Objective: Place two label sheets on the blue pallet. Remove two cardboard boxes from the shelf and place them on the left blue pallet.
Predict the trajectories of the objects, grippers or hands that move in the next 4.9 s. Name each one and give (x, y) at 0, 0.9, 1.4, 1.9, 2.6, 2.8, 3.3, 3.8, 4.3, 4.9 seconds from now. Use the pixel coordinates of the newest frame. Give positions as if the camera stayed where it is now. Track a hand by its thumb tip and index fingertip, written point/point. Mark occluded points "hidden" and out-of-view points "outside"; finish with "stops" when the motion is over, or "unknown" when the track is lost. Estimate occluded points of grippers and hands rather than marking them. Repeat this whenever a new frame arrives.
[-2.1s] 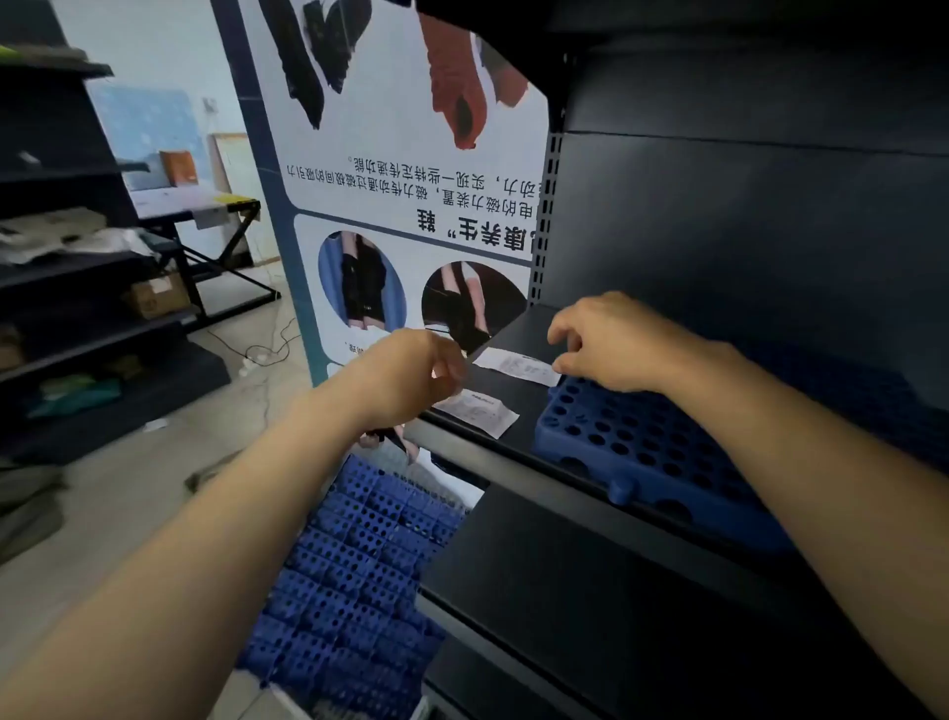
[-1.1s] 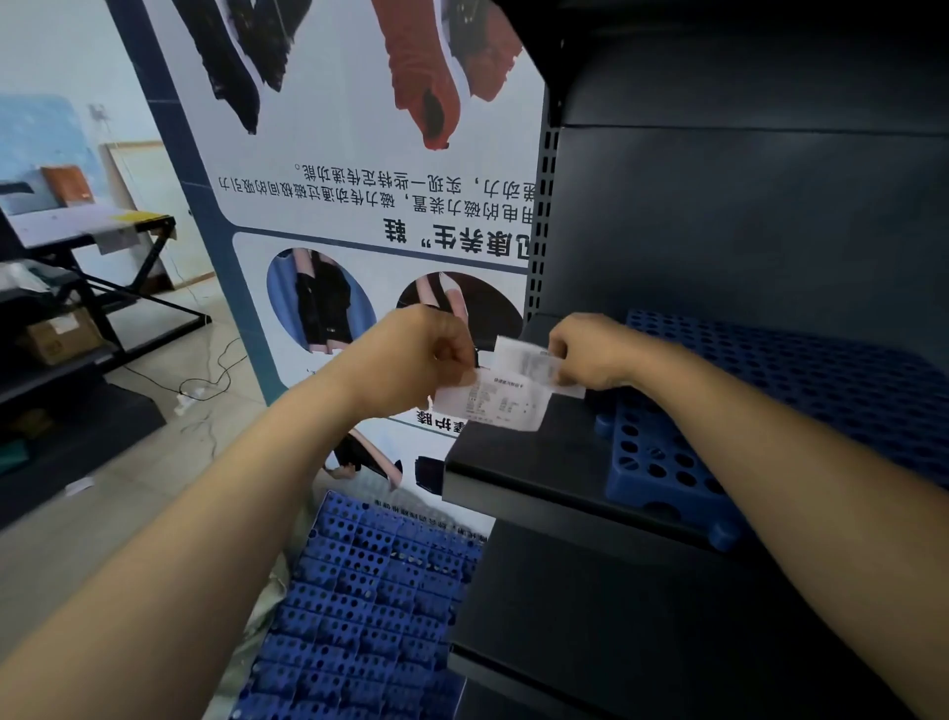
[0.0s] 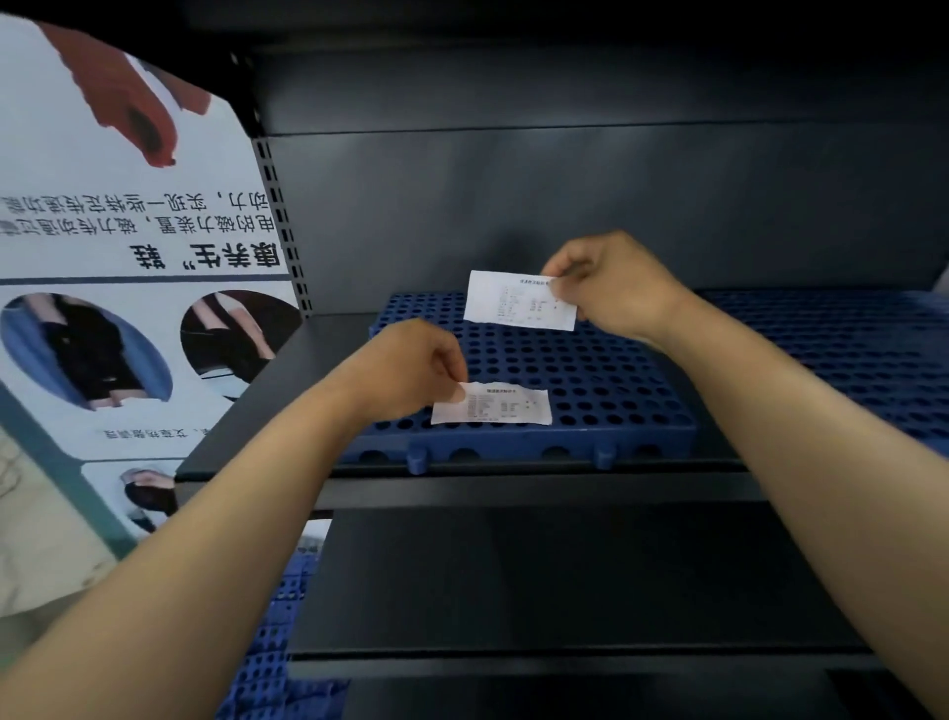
white paper label sheet: (519, 300) (572, 306) outside outside outside stops
left hand: (463, 390)/(468, 384) (521, 338)/(521, 335) (903, 371)/(894, 367) outside outside outside outside outside outside outside
right hand: (553, 278)/(539, 285) (606, 270)/(588, 281) outside/(948, 312) outside outside outside unknown

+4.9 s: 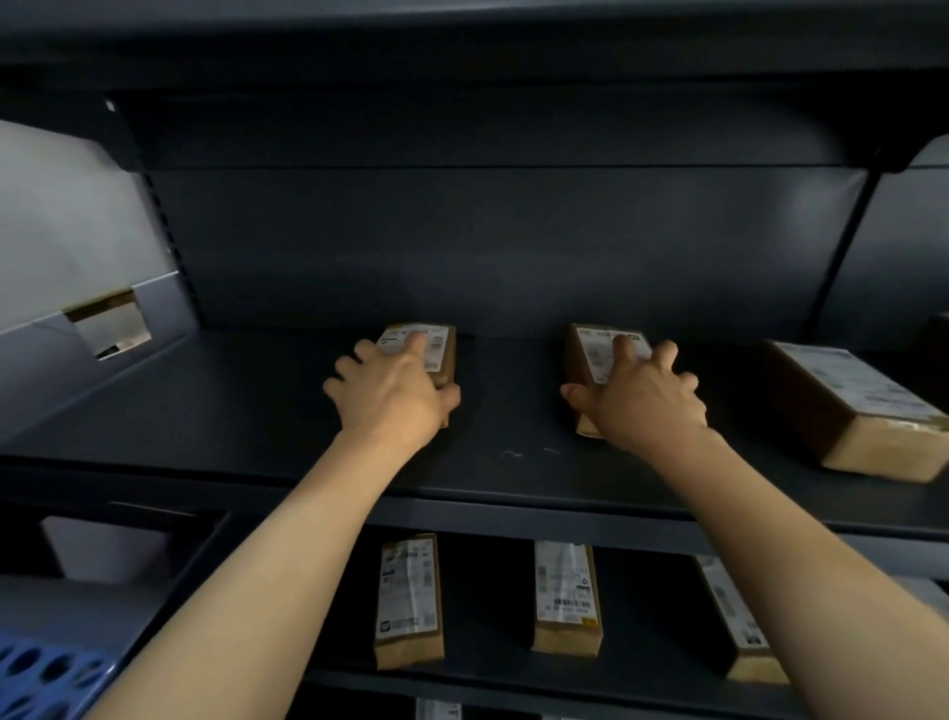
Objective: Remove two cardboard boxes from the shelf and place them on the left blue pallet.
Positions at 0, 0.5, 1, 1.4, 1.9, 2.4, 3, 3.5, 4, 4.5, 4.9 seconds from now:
small labeled cardboard box: (420, 356) (423, 326) (21, 651) hidden hidden hidden hidden hidden hidden hidden hidden
small labeled cardboard box: (605, 371) (600, 339) (437, 464) hidden hidden hidden hidden hidden hidden hidden hidden
left hand: (458, 382)/(415, 337) (496, 384)/(415, 319) outside unknown
right hand: (563, 383)/(623, 340) (563, 377)/(613, 302) (390, 587)/(446, 377) unknown

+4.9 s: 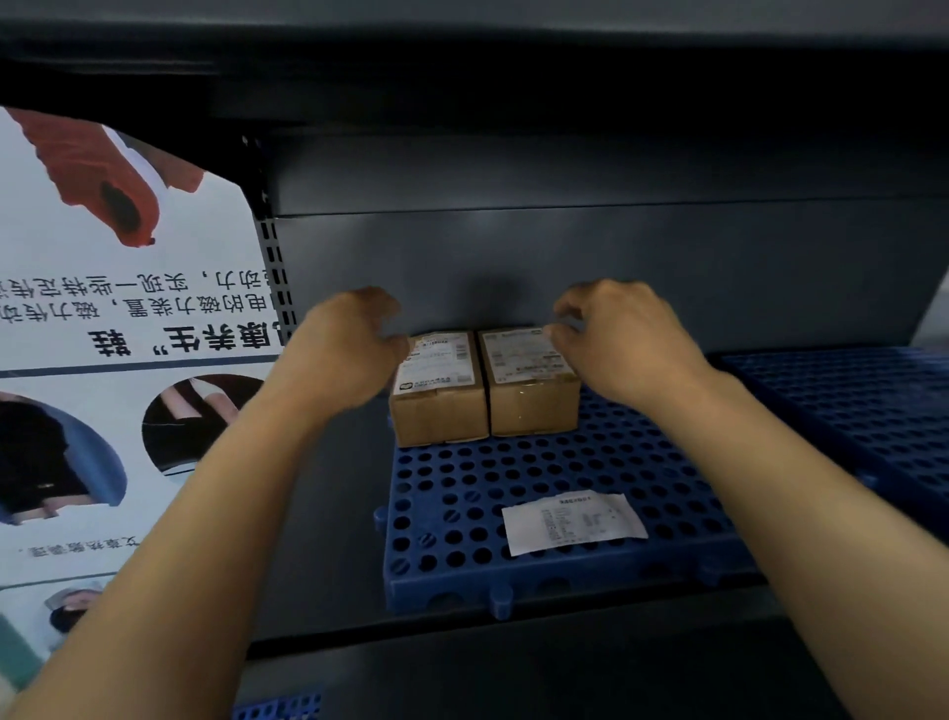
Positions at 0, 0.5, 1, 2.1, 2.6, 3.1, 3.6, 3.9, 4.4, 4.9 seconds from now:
left hand: (407, 329)/(403, 303) (600, 346)/(600, 311) outside unknown
right hand: (550, 312)/(560, 314) (633, 352)/(641, 343) outside unknown

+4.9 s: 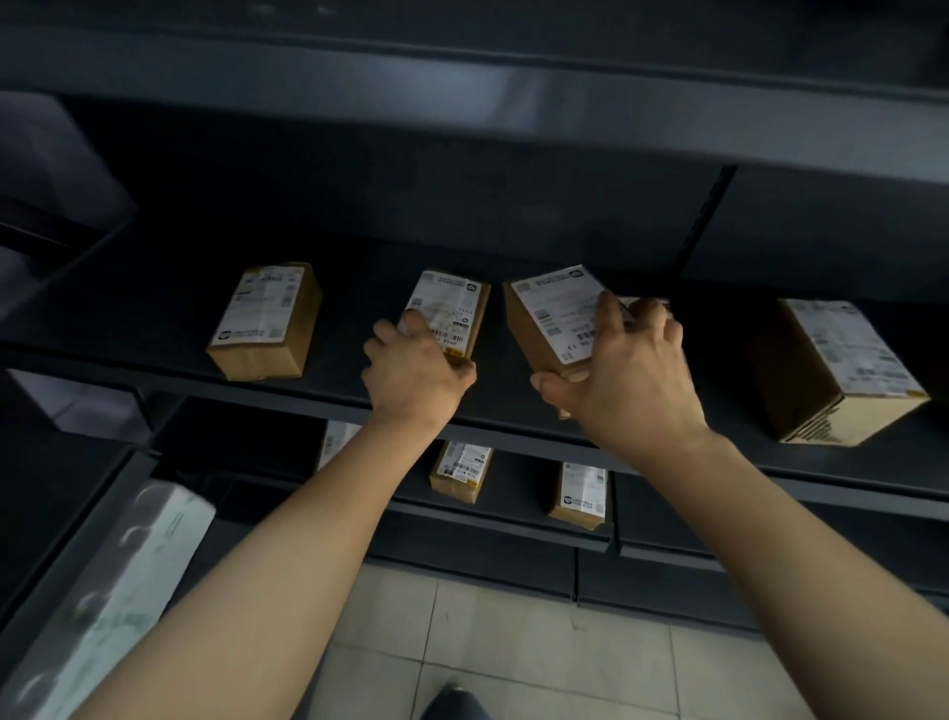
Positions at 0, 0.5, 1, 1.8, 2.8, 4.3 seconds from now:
small labeled cardboard box: (560, 324) (453, 406) hidden hidden hidden hidden
small labeled cardboard box: (446, 315) (257, 437) hidden hidden hidden hidden
left hand: (472, 363)/(410, 314) (344, 501)/(183, 447) unknown
right hand: (532, 374)/(605, 287) (417, 512)/(502, 309) unknown

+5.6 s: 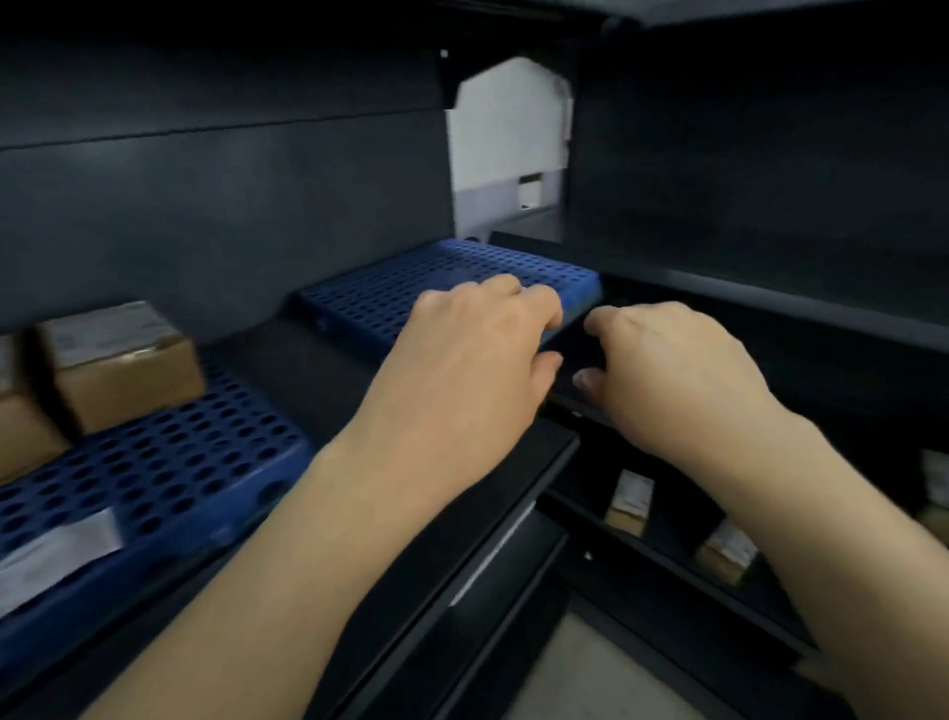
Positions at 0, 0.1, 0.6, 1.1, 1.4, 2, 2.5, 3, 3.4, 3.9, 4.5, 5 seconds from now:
small labeled cardboard box: hidden (651, 388) (651, 388) (651, 388) (651, 388) (692, 390) (845, 421) (858, 439) (837, 430) (756, 349) (374, 311) outside
small labeled cardboard box: hidden outside outside outside outside outside outside outside (914, 471) (853, 370) (596, 270) (230, 307)
left hand: (566, 341)/(564, 313) (693, 349)/(684, 320) (823, 426)/(798, 412) (705, 398)/(678, 390) (693, 401)/(655, 376) (721, 408)/(685, 381) (886, 450)/(827, 405) (908, 475)/(842, 428) (902, 469)/(829, 423) (854, 395)/(765, 350) (524, 377)/(316, 336) (33, 509)/outside
right hand: (570, 357)/(588, 329) (684, 361)/(696, 333) (874, 438)/(884, 404) (773, 406)/(786, 382) (747, 394)/(758, 375) (774, 412)/(788, 400) (917, 481)/outside (916, 500)/outside (885, 490)/(926, 453) (831, 412)/(854, 347) (562, 355)/(589, 235) (207, 418)/(261, 265)

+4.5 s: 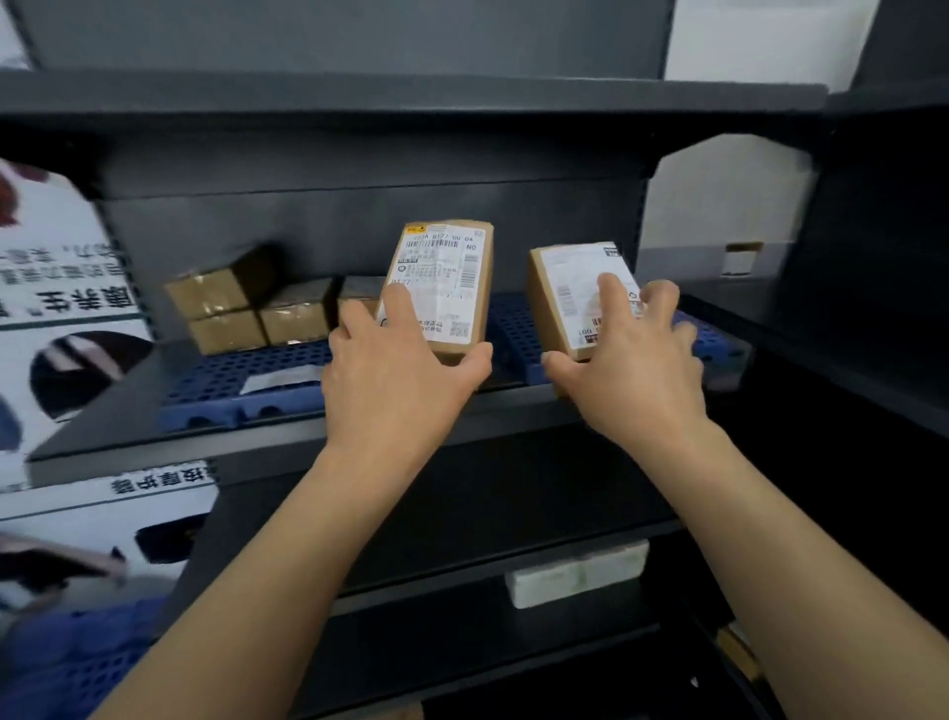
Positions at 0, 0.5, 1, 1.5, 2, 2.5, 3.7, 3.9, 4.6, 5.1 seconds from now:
small labeled cardboard box: (439, 286) (230, 276) (264, 250) (278, 242) (270, 245) (263, 245) (247, 237) (238, 233) (238, 233) hidden
small labeled cardboard box: (581, 298) (387, 270) (371, 241) (364, 228) (345, 234) (342, 255) (334, 256) (339, 256) (339, 256) hidden
left hand: (489, 338)/(398, 284) (297, 321)/(213, 287) (312, 291)/(239, 265) (321, 271)/(252, 256) (310, 263)/(253, 249) (310, 267)/(262, 254) (277, 264)/(260, 242) (297, 256)/(287, 238) (394, 278)/(394, 267) (693, 425)/(689, 401)
right hand: (548, 349)/(605, 279) (363, 318)/(413, 257) (354, 281)/(391, 227) (348, 262)/(385, 215) (327, 260)/(368, 220) (318, 259)/(364, 237) (327, 229)/(357, 226) (329, 215)/(353, 211) (412, 277)/(440, 276) (699, 460)/(740, 457)

